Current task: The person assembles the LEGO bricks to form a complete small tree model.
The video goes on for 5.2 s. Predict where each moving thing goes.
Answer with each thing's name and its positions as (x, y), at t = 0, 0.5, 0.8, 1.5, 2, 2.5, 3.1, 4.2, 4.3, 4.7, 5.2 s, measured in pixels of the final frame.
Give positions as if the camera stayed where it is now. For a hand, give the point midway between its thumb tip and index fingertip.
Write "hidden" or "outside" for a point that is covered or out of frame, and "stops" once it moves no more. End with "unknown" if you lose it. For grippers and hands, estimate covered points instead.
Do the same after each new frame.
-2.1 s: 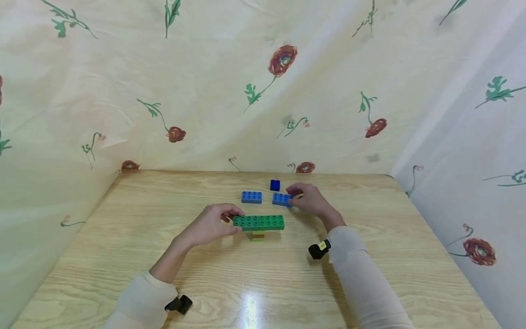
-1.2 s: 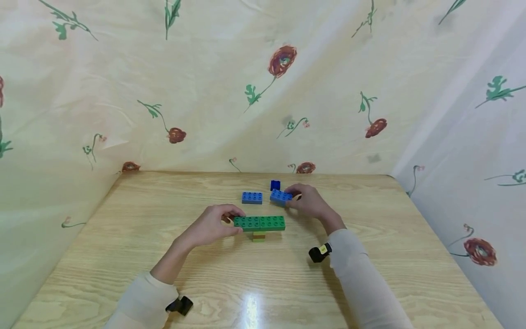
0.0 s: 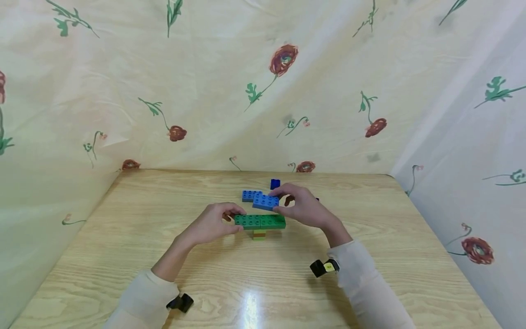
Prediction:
light blue 2x4 brick: (265, 202) (255, 213) (254, 215) stops
right hand: (279, 204) (269, 214) (268, 216) (266, 218) (266, 217) (269, 218) stops

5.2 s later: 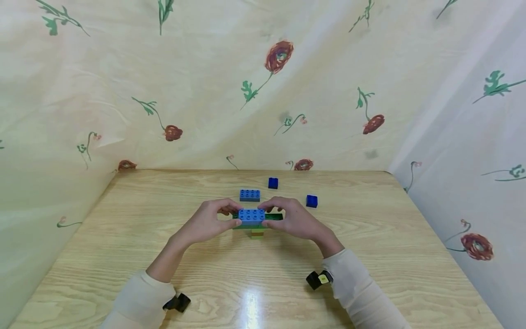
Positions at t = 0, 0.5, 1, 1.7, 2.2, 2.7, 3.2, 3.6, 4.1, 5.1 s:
dark blue 2x2 brick: (312, 201) (312, 201) (312, 201) (312, 201) (312, 201) (312, 201) (309, 202) (298, 202) (286, 203) (270, 216)
right hand: (269, 217) (279, 209) (304, 195) (324, 196) (324, 200) (324, 201) (321, 202) (312, 202) (300, 203) (283, 216)

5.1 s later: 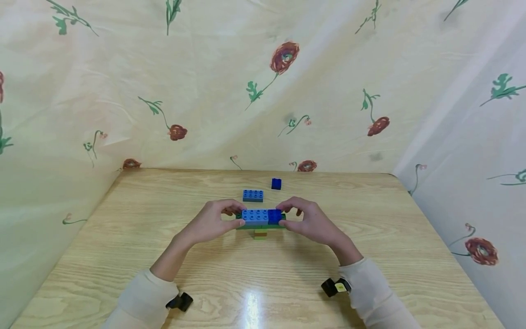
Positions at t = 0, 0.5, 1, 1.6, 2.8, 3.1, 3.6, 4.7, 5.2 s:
left hand: (254, 217) (253, 216) (253, 216) (254, 217) (254, 216) (254, 216) (255, 216) (258, 193) (257, 191)

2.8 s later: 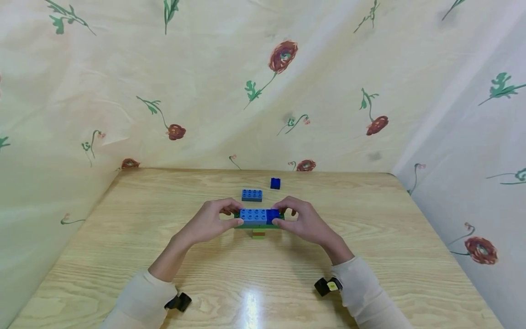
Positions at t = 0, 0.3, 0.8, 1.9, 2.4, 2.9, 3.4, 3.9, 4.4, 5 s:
light blue 2x4 brick: (251, 195) (251, 195) (251, 195) (251, 195) (252, 196) (253, 195) (253, 192) (254, 189) (258, 202) (262, 213)
left hand: (253, 216) (253, 216) (254, 215) (257, 193) (256, 191) (257, 195) (257, 192) (258, 189) (260, 202) (265, 214)

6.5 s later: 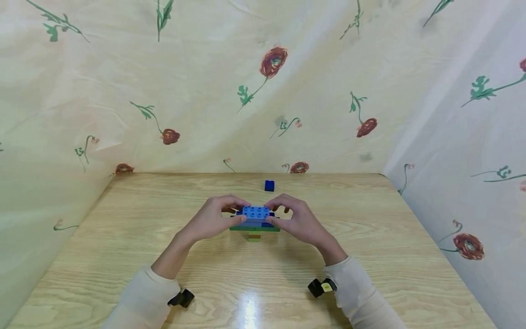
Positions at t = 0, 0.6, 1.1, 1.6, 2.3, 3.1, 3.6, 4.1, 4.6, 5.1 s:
right hand: (274, 214) (274, 214) (274, 215) (274, 215) (274, 214) (284, 184) (283, 179) (278, 183) stops

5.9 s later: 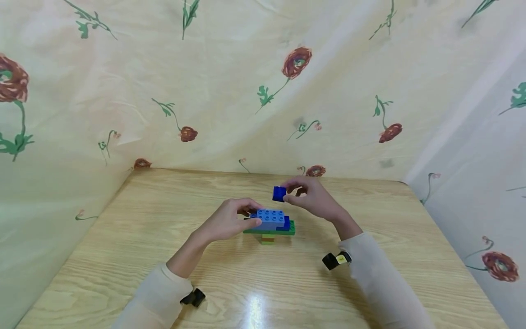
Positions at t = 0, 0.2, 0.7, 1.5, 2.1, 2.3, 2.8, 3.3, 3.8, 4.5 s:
light blue 2x4 brick: (264, 228) (264, 228) (264, 228) (264, 228) (264, 228) (264, 228) (264, 228) (264, 228) (264, 228) (264, 215)
dark blue 2x2 brick: (286, 225) (286, 225) (286, 225) (286, 225) (286, 225) (286, 225) (286, 225) (286, 225) (286, 225) (283, 210)
light blue 2x4 brick: (270, 218) (270, 218) (270, 218) (270, 218) (270, 218) (270, 218) (270, 218) (270, 218) (270, 218) (271, 206)
dark blue 2x2 brick: (279, 194) (278, 199) (273, 212) (271, 213) (271, 213) (271, 213) (271, 213) (272, 212) (271, 212) (271, 195)
green LEGO plate with trunk: (269, 232) (269, 232) (269, 232) (269, 232) (269, 232) (269, 232) (269, 232) (269, 232) (269, 232) (268, 221)
left hand: (271, 216) (272, 216) (271, 216) (272, 215) (277, 213) (277, 213) (277, 212) (277, 213) (277, 211) (273, 201)
right hand: (290, 194) (290, 199) (285, 211) (284, 213) (283, 213) (283, 212) (283, 212) (283, 213) (283, 213) (285, 201)

